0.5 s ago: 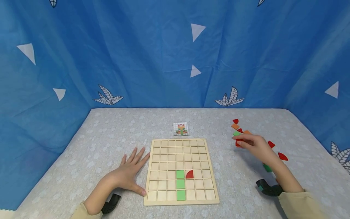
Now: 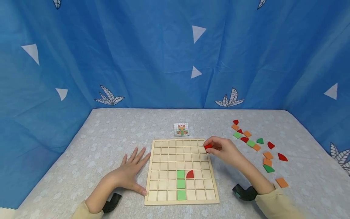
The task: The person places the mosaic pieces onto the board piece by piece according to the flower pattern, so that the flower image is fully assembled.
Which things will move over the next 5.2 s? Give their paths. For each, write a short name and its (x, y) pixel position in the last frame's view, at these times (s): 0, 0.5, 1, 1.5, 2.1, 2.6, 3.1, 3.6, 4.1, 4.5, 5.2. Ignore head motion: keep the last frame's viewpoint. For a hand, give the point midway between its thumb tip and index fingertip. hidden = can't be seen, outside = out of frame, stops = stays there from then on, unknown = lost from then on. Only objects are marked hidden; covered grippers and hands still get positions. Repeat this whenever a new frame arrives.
red quarter-circle tile: (208, 147) (191, 156) (177, 165) (172, 172) stops
right hand: (206, 150) (188, 156) (176, 166) (171, 171) (168, 175) stops

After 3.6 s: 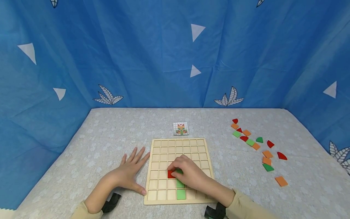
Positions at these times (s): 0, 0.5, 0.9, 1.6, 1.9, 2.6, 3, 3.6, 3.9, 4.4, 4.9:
right hand: (168, 176) (167, 177) (166, 176) (167, 176) (169, 175) (180, 160) (219, 148) (251, 145) (249, 148) stops

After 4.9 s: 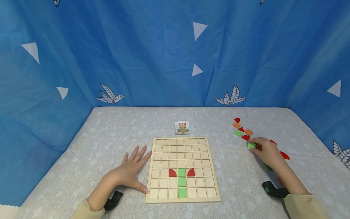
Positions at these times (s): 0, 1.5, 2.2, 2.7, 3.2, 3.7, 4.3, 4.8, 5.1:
light green square tile: (252, 146) (225, 150) (207, 163) (200, 169) (199, 172) stops
right hand: (251, 147) (226, 149) (207, 161) (201, 168) (200, 172) (198, 171) (204, 162) (244, 137) (260, 136)

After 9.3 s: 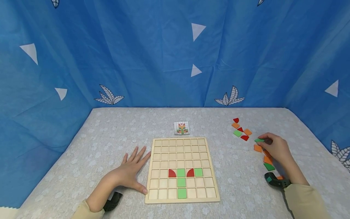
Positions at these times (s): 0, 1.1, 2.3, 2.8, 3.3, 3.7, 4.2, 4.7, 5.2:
dark green quarter-circle tile: (259, 141) (259, 137) (214, 146) (203, 152) (197, 157) (192, 156) (190, 156) stops
right hand: (261, 142) (261, 135) (214, 146) (203, 154) (197, 157) (192, 156) (190, 156) (188, 160) (188, 160)

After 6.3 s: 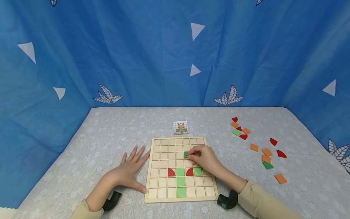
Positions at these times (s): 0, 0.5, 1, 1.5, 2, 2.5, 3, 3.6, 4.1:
right hand: (187, 159) (191, 158) (236, 154) (271, 167) (276, 174) (276, 174) (280, 181) (281, 182) (279, 179)

